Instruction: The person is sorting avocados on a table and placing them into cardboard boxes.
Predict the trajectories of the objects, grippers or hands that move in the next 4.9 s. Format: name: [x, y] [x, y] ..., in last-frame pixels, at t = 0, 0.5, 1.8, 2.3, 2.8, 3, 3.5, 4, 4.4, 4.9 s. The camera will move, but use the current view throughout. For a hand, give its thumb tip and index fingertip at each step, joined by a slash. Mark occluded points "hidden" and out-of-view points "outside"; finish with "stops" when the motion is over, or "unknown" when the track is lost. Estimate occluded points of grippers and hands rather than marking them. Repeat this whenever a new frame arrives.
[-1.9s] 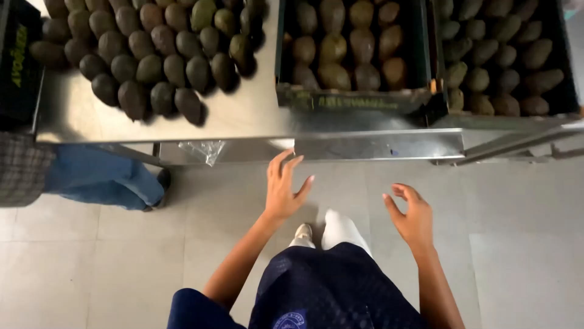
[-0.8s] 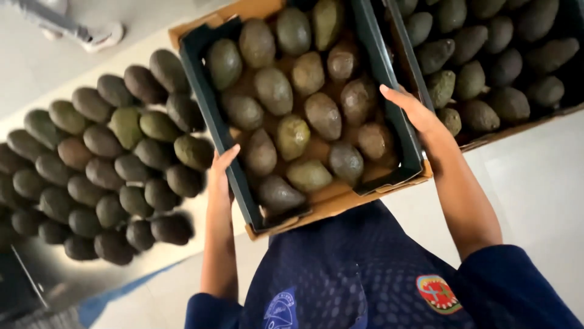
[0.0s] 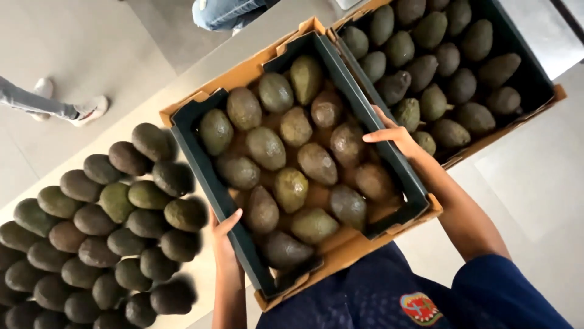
cardboard box of glossy avocados: [299, 163] [389, 92] [460, 71] [455, 63] [464, 62] stops
left hand: [239, 213]/[225, 193] [346, 136]/[318, 113] [391, 44]/[392, 13] [379, 48]/[369, 35] [288, 192]/[279, 188] [284, 207]/[276, 202] [287, 213]/[280, 203] [284, 209]/[277, 199] [274, 213]/[264, 198] [276, 222]/[268, 207]
right hand: [371, 138]/[362, 110] [499, 73]/[497, 63] [547, 97]/[560, 84] [550, 94]/outside [471, 124]/[498, 107] [312, 228]/[311, 214] [306, 295]/[286, 279] [294, 214]/[289, 198] [319, 164]/[324, 150] [318, 161]/[292, 162]

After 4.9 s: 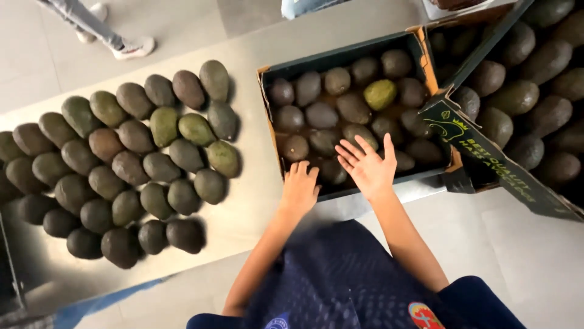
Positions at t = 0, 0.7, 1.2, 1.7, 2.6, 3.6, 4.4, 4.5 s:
dark round avocado: hidden hidden [307, 183] [317, 178] [201, 206] [28, 206] [22, 214] [22, 214]
left hand: [318, 188]/[316, 170] [310, 180]/[314, 172] [298, 187]/[308, 175] [324, 194]/[317, 156] [220, 223]/[197, 185] [53, 200]/[15, 207] [141, 161]/[95, 146] [205, 163]/[187, 145]
right hand: [389, 136]/[355, 134] [361, 160]/[342, 157] [395, 156]/[354, 150] [391, 149]/[354, 151] [223, 208]/[224, 184] [199, 222]/[203, 210] [293, 176]/[295, 166] [312, 171]/[314, 162]

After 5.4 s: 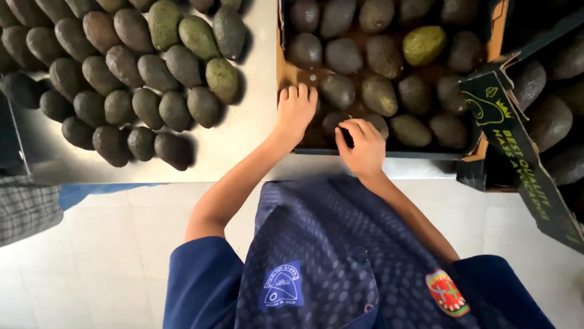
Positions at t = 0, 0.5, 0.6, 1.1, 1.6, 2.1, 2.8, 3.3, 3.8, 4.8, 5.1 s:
brownish-green rough avocado: [323, 122] [337, 131] [337, 130] [311, 124] [146, 106] [3, 65] [47, 66] [40, 69] [41, 75] stops
dark purplish avocado: [305, 49] [305, 49] [305, 49] [305, 49] [305, 49] [305, 49] [305, 49] [305, 49] [305, 49] [315, 59] [319, 55]
left hand: [298, 115]/[308, 90] [324, 150]/[338, 103] [323, 150]/[331, 101] [308, 141]/[303, 110] [138, 112]/[146, 114] [26, 67]/outside [63, 69]/[26, 61] [59, 65]/[8, 54] [144, 39]/[111, 10] [303, 65]/[317, 41] [327, 79]/[318, 39]
right hand: [339, 128]/[343, 125] [348, 124]/[336, 121] [351, 125]/[338, 121] [320, 128]/[316, 120] [260, 128]/[257, 120] [237, 128]/[240, 122] [228, 131]/[235, 123] [235, 131]/[245, 124] [293, 125]/[299, 118] [351, 128]/[356, 130] [352, 128]/[357, 130]

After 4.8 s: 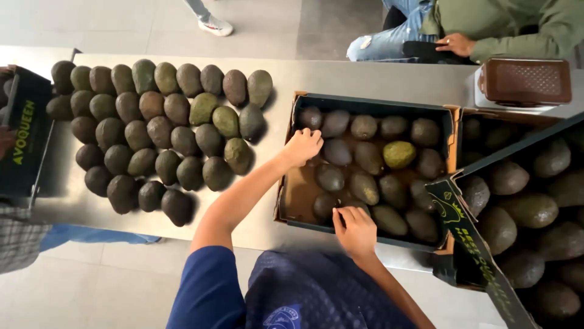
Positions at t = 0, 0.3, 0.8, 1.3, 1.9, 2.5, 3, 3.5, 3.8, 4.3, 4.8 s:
dark purplish avocado: [312, 152] [314, 149] [313, 140] [251, 142] [124, 177] [63, 147] [83, 145] [62, 143] [66, 146] stops
left hand: [302, 155]/[315, 139] [319, 168]/[315, 138] [300, 149]/[306, 124] [234, 143]/[246, 119] [110, 173]/[109, 164] [73, 144]/[44, 141] [91, 145]/[64, 139] [84, 138]/[46, 135] [149, 150]/[127, 133] [315, 187]/[317, 165] [323, 185]/[322, 162]
right hand: [334, 210]/[339, 212] [335, 210]/[339, 212] [336, 209]/[340, 213] [338, 207]/[342, 211] [337, 205]/[339, 209] [349, 217]/[347, 211] [354, 219]/[353, 214] [346, 210]/[345, 211] [337, 209]/[338, 209] [328, 207]/[334, 204] [339, 205]/[344, 202]

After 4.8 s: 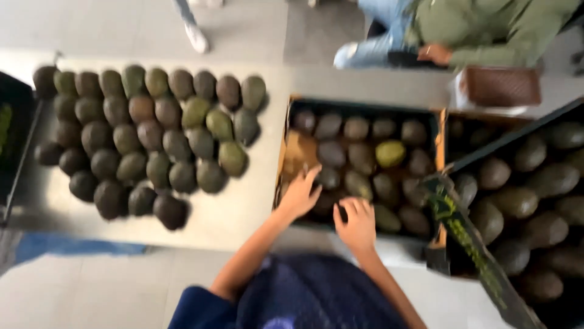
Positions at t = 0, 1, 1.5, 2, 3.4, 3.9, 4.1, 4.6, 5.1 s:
dark purplish avocado: [305, 121] [302, 117] [312, 148] [313, 185] [28, 106] [44, 113] [43, 117] [33, 101] [33, 101]
left hand: [319, 186]/[318, 162] [305, 122]/[309, 105] [316, 163]/[312, 134] [300, 184]/[305, 173] [47, 109]/[14, 104] [55, 113]/[47, 108] [45, 110]/[13, 113] [98, 105]/[60, 83] [311, 141]/[304, 123]
right hand: [335, 204]/[341, 201] [332, 206]/[336, 201] [337, 207]/[342, 205] [328, 196]/[331, 190] [221, 194]/[226, 189] [216, 195]/[224, 190] [218, 198]/[224, 192] [285, 192]/[292, 187] [347, 198]/[352, 192]

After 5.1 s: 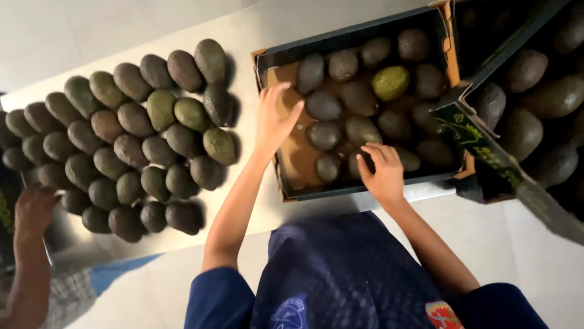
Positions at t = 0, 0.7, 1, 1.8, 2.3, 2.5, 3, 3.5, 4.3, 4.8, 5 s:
dark elongated avocado: [310, 73] [306, 67] [293, 74] [265, 172] [256, 177] [256, 181] [245, 201] [160, 200] [52, 166] [52, 169] [41, 177]
left hand: [302, 105]/[288, 86] [320, 78]/[292, 54] [299, 71]/[288, 63] [262, 169]/[277, 156] [250, 172]/[268, 159] [251, 175]/[267, 166] [241, 194]/[252, 184] [168, 200]/[172, 183] [73, 161]/[37, 163] [68, 170]/[34, 168] [97, 146]/[66, 141]
right hand: [359, 155]/[364, 148] [348, 164]/[351, 157] [352, 160]/[357, 152] [308, 166]/[314, 165] [312, 170]/[317, 172] [310, 171]/[314, 170] [299, 170]/[302, 166] [238, 179]/[240, 170] [206, 199]/[209, 192] [261, 186]/[264, 179] [303, 173]/[308, 164]

